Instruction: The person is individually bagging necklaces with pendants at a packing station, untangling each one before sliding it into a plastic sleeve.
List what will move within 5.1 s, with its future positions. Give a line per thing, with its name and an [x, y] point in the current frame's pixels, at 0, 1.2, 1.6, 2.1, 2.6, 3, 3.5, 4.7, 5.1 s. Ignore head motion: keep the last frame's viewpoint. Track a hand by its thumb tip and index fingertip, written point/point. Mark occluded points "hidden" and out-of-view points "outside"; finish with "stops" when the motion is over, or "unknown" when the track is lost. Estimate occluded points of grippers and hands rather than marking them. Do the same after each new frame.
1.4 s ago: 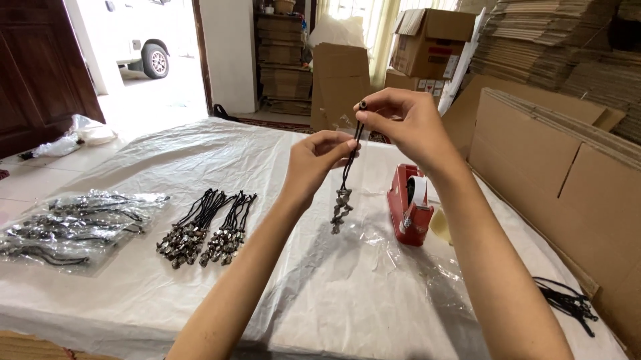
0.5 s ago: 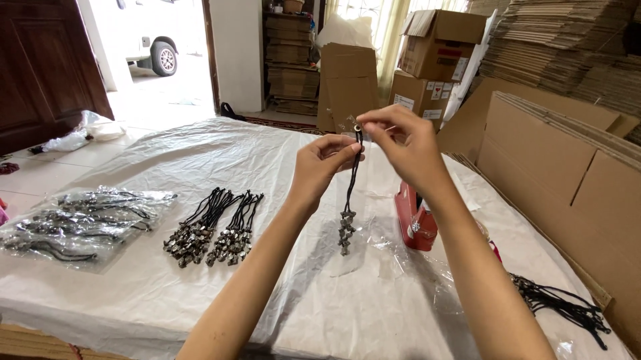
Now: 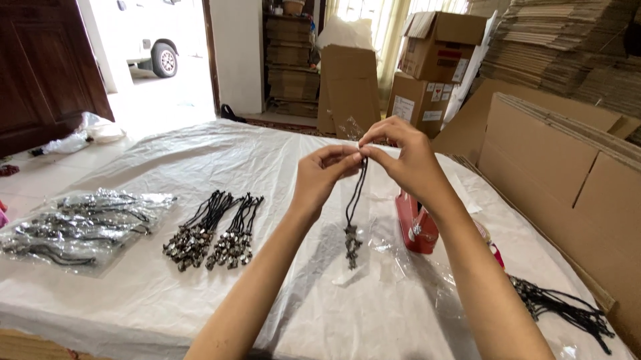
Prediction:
black cord necklace with metal pendant: [351, 216] [333, 206] [361, 197] [348, 201] [318, 245] [325, 242] [326, 240] [341, 233] [368, 203]
clear plastic sleeve: [353, 208] [335, 201] [361, 191] [350, 189] [321, 254] [326, 246] [327, 245] [344, 235] [378, 192]
left hand: [363, 154]/[356, 150] [354, 141]/[349, 140] [333, 150]/[331, 146] [320, 195]/[337, 213] [318, 223]/[320, 211] [317, 219]/[315, 217] [319, 230]/[321, 225] [330, 236]/[340, 227] [339, 245]/[332, 200]
right hand: [362, 149]/[362, 142] [349, 180]/[351, 155] [364, 149]/[367, 142] [358, 150]/[360, 139] [344, 285]/[336, 280] [345, 287]/[344, 285] [346, 286]/[347, 290] [371, 249]/[374, 242] [403, 173]/[405, 173]

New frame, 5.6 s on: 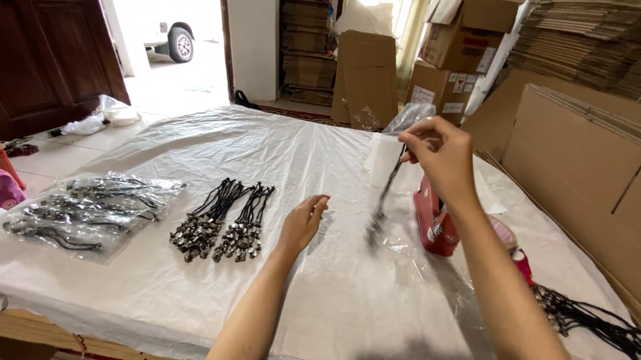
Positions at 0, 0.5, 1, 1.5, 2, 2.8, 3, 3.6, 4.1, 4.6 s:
black cord necklace with metal pendant: [385, 196] [336, 232] [340, 232] stops
clear plastic sleeve: [391, 184] [337, 237] [341, 238] [340, 235] stops
left hand: [325, 201]/[330, 200] [329, 230]/[339, 227] [336, 241]/[345, 235] [343, 248]/[346, 248] [344, 246]/[342, 245] [332, 244]/[338, 241] [333, 247]/[344, 248] [334, 247]/[344, 247] [336, 251]/[340, 247] [337, 253]/[342, 248]
right hand: [397, 140]/[404, 134] [348, 286]/[347, 279] [348, 262]/[351, 260] [342, 253]/[352, 244] [348, 264]/[348, 251] [349, 268]/[342, 258] [349, 269]/[342, 259] [343, 282]/[336, 269] [393, 230]/[398, 228] [453, 199]/[455, 212]

